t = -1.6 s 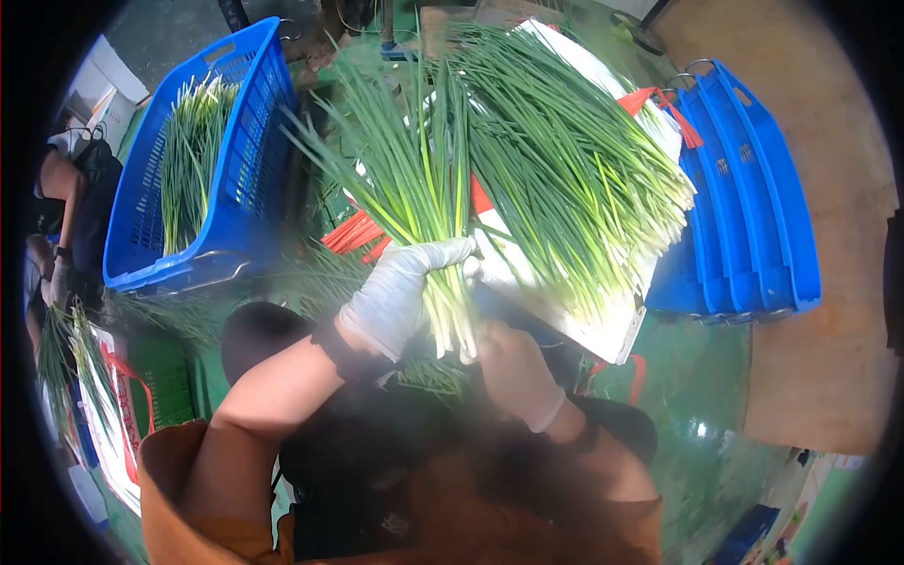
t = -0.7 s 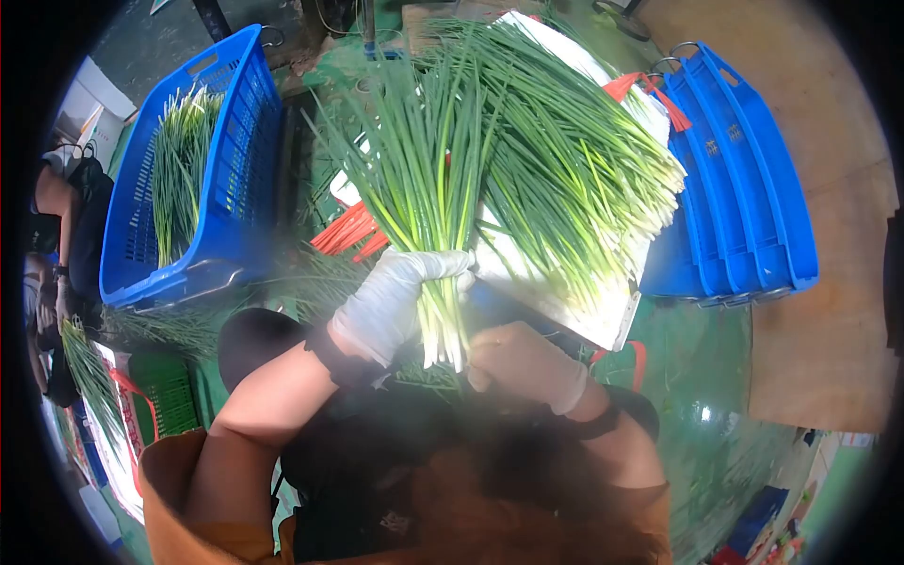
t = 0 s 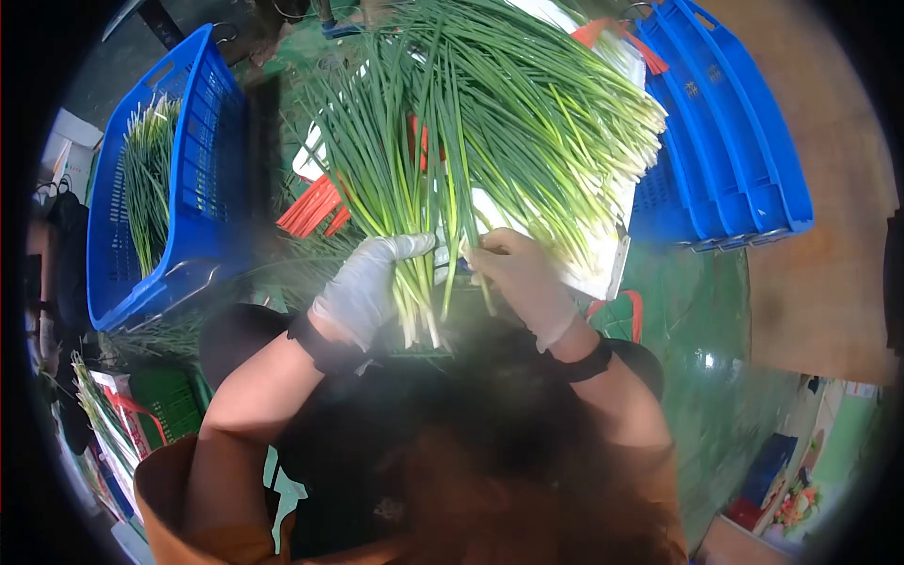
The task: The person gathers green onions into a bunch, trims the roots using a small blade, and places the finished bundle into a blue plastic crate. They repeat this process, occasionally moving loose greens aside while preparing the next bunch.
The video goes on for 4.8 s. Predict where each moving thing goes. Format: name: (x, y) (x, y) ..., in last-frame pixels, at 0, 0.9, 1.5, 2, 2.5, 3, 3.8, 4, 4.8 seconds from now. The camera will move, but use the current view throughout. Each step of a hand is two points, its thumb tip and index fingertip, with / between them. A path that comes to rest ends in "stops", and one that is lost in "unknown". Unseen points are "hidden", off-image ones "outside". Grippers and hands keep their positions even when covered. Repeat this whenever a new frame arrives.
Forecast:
bunch of green onions: (395, 205) (388, 194) (351, 174) (222, 114) (381, 205) (364, 202) (278, 168) (106, 210) (146, 191)
left hand: (436, 240)/(448, 227) (433, 228)/(441, 211) (387, 191)/(401, 181) (292, 135)/(277, 115) (420, 235)/(431, 220) (397, 232)/(417, 219) (305, 218)/(345, 189) (123, 292)/(164, 224) (128, 143)/(132, 134)
right hand: (468, 255)/(471, 255) (452, 269)/(462, 280) (449, 367)/(472, 358) (527, 217)/(535, 228) (439, 291)/(448, 291) (419, 260)/(434, 270) (439, 383)/(444, 367) (427, 370)/(438, 353) (445, 325)/(437, 308)

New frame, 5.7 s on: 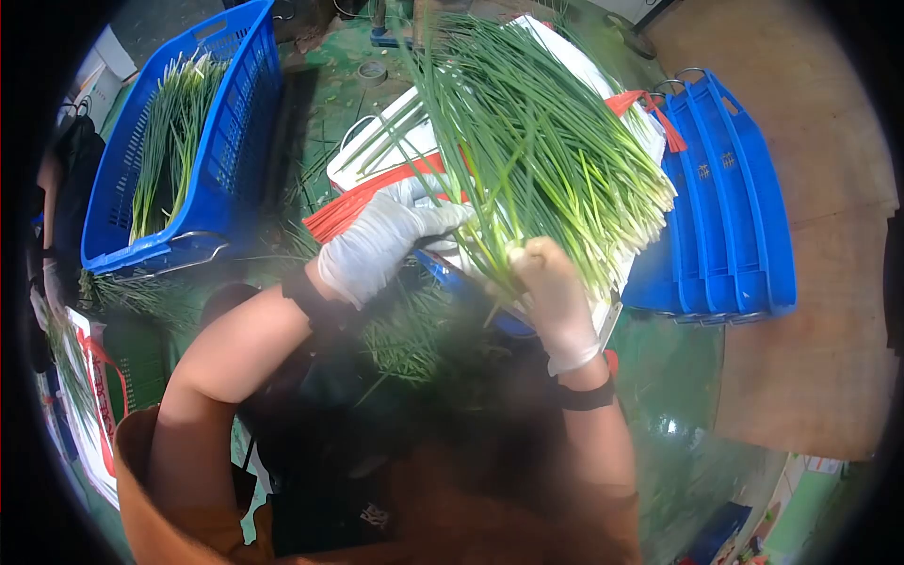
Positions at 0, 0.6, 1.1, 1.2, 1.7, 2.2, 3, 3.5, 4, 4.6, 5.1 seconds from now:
bunch of green onions: (483, 212) (429, 182) (433, 216) (417, 210) (427, 208) (408, 203) (378, 152) (401, 183) (426, 195) (421, 189) (393, 177)
left hand: (457, 214)/(469, 193) (454, 225)/(467, 215) (456, 278)/(461, 283) (445, 257)/(452, 259) (455, 226)/(450, 239) (454, 234)/(446, 252) (400, 174)/(423, 180) (439, 224)/(444, 224) (456, 249)/(450, 255) (455, 236)/(453, 246) (431, 214)/(439, 218)
right hand: (515, 251)/(511, 261) (531, 239)/(518, 250) (514, 232)/(481, 240) (509, 235)/(476, 247) (462, 264)/(445, 272) (462, 269)/(459, 281) (535, 270)/(549, 272) (503, 281)/(511, 265) (468, 282)/(480, 277) (467, 275)/(479, 273) (470, 311)/(473, 315)

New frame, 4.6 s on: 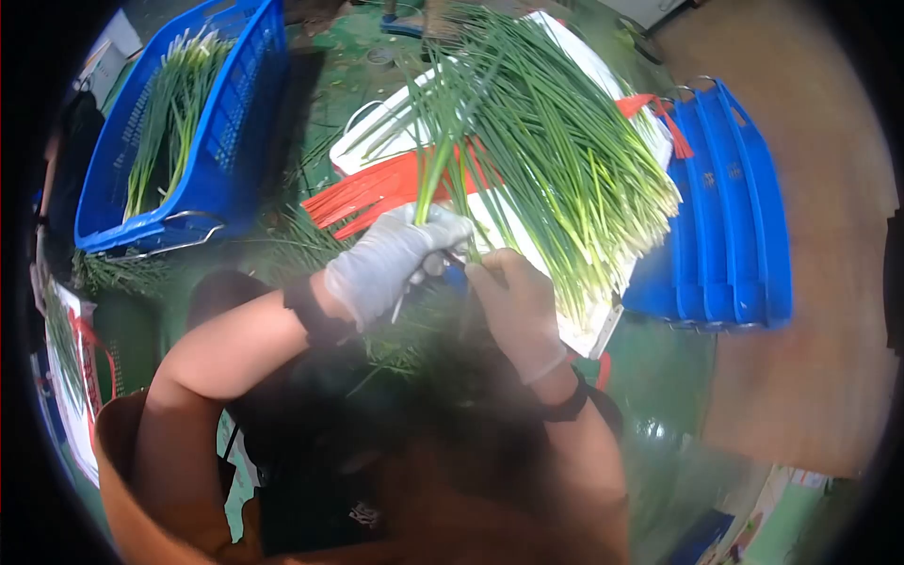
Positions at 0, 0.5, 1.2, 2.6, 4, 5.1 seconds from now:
bunch of green onions: (431, 177) (401, 163) (395, 177) (402, 170) (418, 175) (415, 167)
left hand: (463, 228)/(460, 238) (438, 203)/(446, 208) (413, 218)/(415, 220) (436, 195)/(453, 206) (446, 216)/(457, 220) (446, 211)/(454, 202)
right hand: (473, 269)/(485, 268) (474, 306)/(476, 310) (456, 289)/(445, 262) (513, 254)/(520, 258) (585, 224)/(595, 221) (469, 336)/(484, 336)

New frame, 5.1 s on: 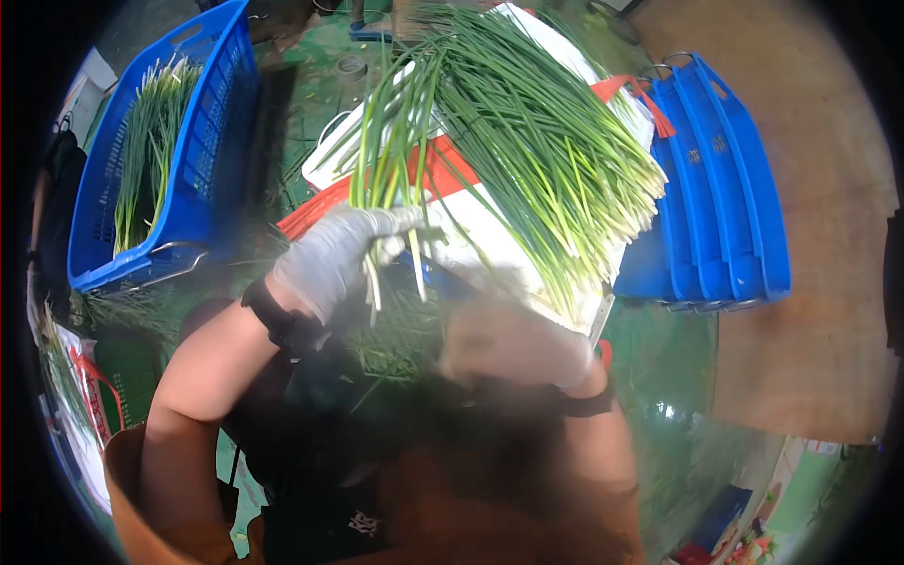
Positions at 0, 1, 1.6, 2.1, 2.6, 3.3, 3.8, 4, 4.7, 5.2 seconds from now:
bunch of green onions: (381, 177) (400, 189) (381, 165) (405, 203) (360, 158) (389, 206) (310, 120) (312, 129) (344, 165) (343, 171)
left hand: (416, 218)/(425, 207) (440, 239)/(445, 233) (425, 202)/(422, 195) (440, 250)/(443, 247) (401, 193)/(397, 188) (428, 235)/(433, 230) (354, 151)/(364, 142) (352, 158)/(361, 144) (376, 186)/(396, 179) (375, 195)/(381, 182)
right hand: (448, 344)/(465, 342) (460, 269)/(457, 284) (475, 269)/(473, 273) (435, 285)/(454, 275) (427, 322)/(438, 326) (432, 287)/(448, 285) (476, 338)/(491, 334) (560, 289)/(575, 290) (621, 226)/(594, 217) (519, 263)/(521, 248)

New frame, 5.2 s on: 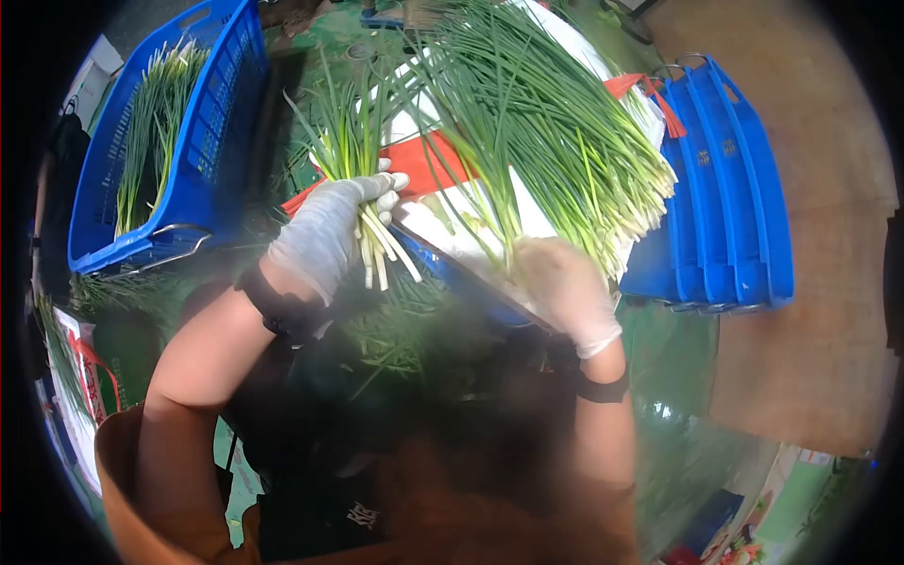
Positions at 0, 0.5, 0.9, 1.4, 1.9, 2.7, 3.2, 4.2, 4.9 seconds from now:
bunch of green onions: (353, 155) (366, 167) (372, 172) (399, 189) (346, 135) (404, 178) (368, 140) (400, 194) (389, 174)
left hand: (385, 181)/(391, 168) (403, 197)/(407, 182) (413, 203)/(421, 192) (446, 224)/(453, 212) (396, 156)/(404, 156) (442, 214)/(449, 212) (396, 152)/(416, 150) (436, 225)/(448, 224) (431, 208)/(445, 204)
right hand: (529, 256)/(530, 241) (508, 235)/(520, 237) (508, 240)/(516, 239) (447, 257)/(455, 262) (449, 368)/(455, 369) (438, 278)/(437, 287) (411, 358)/(418, 358) (491, 248)/(501, 252) (446, 283)/(465, 271)

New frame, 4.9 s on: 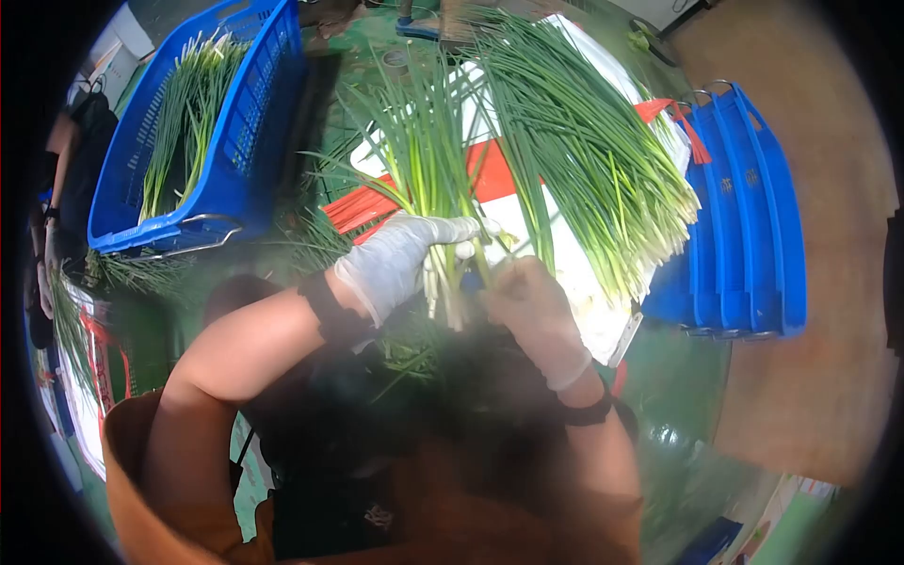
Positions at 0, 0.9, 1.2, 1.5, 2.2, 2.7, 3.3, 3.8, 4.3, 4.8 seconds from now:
bunch of green onions: (435, 186) (467, 218) (444, 189) (449, 192) (417, 158) (446, 205) (463, 213) (455, 198) (470, 218) (402, 135)
left hand: (475, 223)/(487, 220) (493, 256)/(503, 237) (473, 235)/(491, 221) (481, 232)/(498, 222) (451, 186)/(459, 189) (489, 238)/(500, 231) (498, 247)/(514, 245) (499, 232)/(507, 231) (497, 253)/(504, 248) (444, 159)/(462, 156)
right hand: (483, 296)/(501, 285) (512, 250)/(513, 256) (514, 351)/(522, 352) (484, 286)/(481, 293) (548, 286)/(552, 285) (539, 287)/(548, 289) (488, 296)/(490, 282) (524, 274)/(532, 279) (491, 278)/(505, 286) (450, 434)/(459, 423)

